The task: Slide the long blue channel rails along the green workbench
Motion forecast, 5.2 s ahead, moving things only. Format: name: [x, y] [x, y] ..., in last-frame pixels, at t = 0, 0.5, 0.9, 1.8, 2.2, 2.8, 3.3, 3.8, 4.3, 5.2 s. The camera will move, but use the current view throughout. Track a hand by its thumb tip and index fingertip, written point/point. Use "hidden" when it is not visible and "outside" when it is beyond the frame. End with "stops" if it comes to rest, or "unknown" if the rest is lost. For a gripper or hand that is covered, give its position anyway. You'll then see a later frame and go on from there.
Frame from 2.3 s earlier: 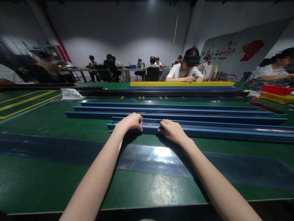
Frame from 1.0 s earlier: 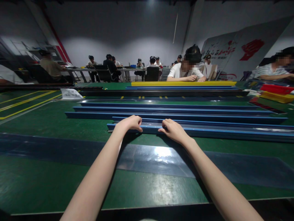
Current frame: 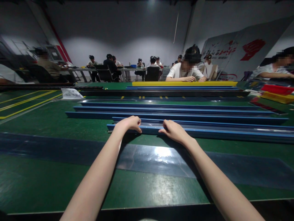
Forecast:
long blue channel rail: [210, 132] [209, 132] [209, 131] [208, 132] [208, 133] [208, 132] [203, 132] [202, 133] [204, 132] [205, 132]
left hand: [141, 133]/[137, 128] [143, 134]/[142, 128] [143, 132]/[144, 125] [139, 133]/[139, 124] [138, 133]/[137, 127] [140, 132]/[137, 127] [139, 133]/[139, 126] [139, 131]/[136, 126] [137, 123]/[134, 126] [141, 124]/[138, 126]

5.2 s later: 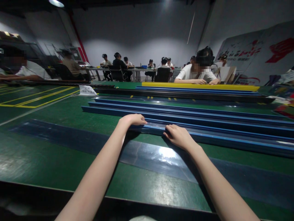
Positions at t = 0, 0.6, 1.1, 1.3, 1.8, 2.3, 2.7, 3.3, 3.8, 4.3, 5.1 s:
long blue channel rail: [214, 138] [227, 138] [239, 141] [236, 141] [233, 138] [219, 135] [211, 133] [203, 131] [194, 129] [188, 128] [175, 126]
left hand: [147, 123]/[144, 124] [166, 125]/[162, 127] [182, 126]/[181, 123] [188, 127]/[184, 124] [180, 124]/[176, 123] [161, 121]/[159, 121] [159, 119]/[156, 120] [159, 117]/[157, 120] [153, 116]/[151, 118] [161, 129]/[161, 117] [159, 129]/[160, 116]
right hand: [165, 133]/[167, 132] [173, 127]/[177, 133] [193, 135]/[196, 136] [197, 135]/[198, 129] [189, 132]/[190, 125] [187, 132]/[188, 123] [176, 129]/[178, 121] [177, 130]/[178, 121] [180, 129]/[180, 120] [172, 128]/[173, 119] [177, 129]/[180, 122]

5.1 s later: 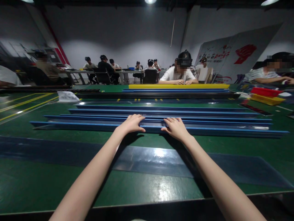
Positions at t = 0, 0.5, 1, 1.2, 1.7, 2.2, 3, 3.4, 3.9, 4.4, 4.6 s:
long blue channel rail: [159, 126] [155, 128] [152, 125] [153, 124] [152, 124] [153, 119] [153, 114] stops
left hand: [145, 131]/[146, 118] [149, 132]/[151, 120] [144, 127]/[144, 119] [136, 120]/[135, 116] [129, 117]/[129, 117] [127, 115]/[129, 114] [128, 111]/[127, 111] [127, 111]/[127, 112] [130, 110]/[129, 110] [146, 105]/[147, 101] [148, 106]/[149, 102]
right hand: [162, 129]/[164, 121] [156, 130]/[158, 121] [162, 127]/[165, 118] [162, 126]/[165, 116] [162, 126]/[166, 117] [159, 122]/[164, 115] [157, 117]/[162, 112] [158, 118]/[162, 112] [158, 118]/[163, 113] [163, 104]/[165, 105] [163, 105]/[163, 103]

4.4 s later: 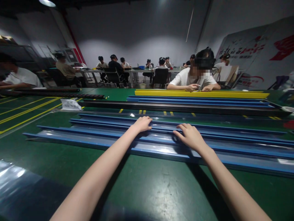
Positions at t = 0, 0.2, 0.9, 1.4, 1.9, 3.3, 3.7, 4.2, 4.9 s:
long blue channel rail: [175, 131] [175, 132] [175, 130] [171, 116] [166, 140] [170, 159] [164, 159] [152, 157] [135, 157]
left hand: [151, 127]/[152, 120] [153, 128]/[156, 121] [154, 130]/[157, 119] [154, 125]/[157, 109] [147, 160]/[150, 136] [179, 210]/[180, 172] [195, 204]/[186, 172] [173, 197]/[170, 167] [171, 200]/[171, 170]
right hand: [174, 133]/[176, 131] [173, 129]/[174, 125] [168, 128]/[170, 121] [173, 125]/[175, 111] [174, 161]/[174, 138] [203, 199]/[202, 171] [202, 200]/[203, 173] [211, 207]/[210, 177] [190, 201]/[196, 175]

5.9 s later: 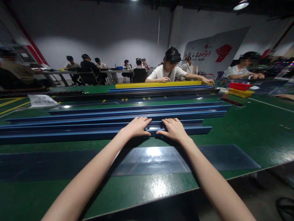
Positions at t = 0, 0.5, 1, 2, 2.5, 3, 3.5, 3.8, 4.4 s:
long blue channel rail: [107, 133] [104, 133] [104, 133] [96, 133] [92, 133] stops
left hand: [149, 134]/[151, 120] [147, 134]/[149, 121] [145, 133]/[147, 120] [148, 134]/[149, 121] [157, 135]/[154, 120] stops
right hand: [157, 132]/[162, 123] [170, 131]/[173, 119] [169, 128]/[172, 122] [160, 131]/[164, 121] [160, 132]/[162, 120] [160, 131]/[162, 120] [166, 126]/[166, 119] stops

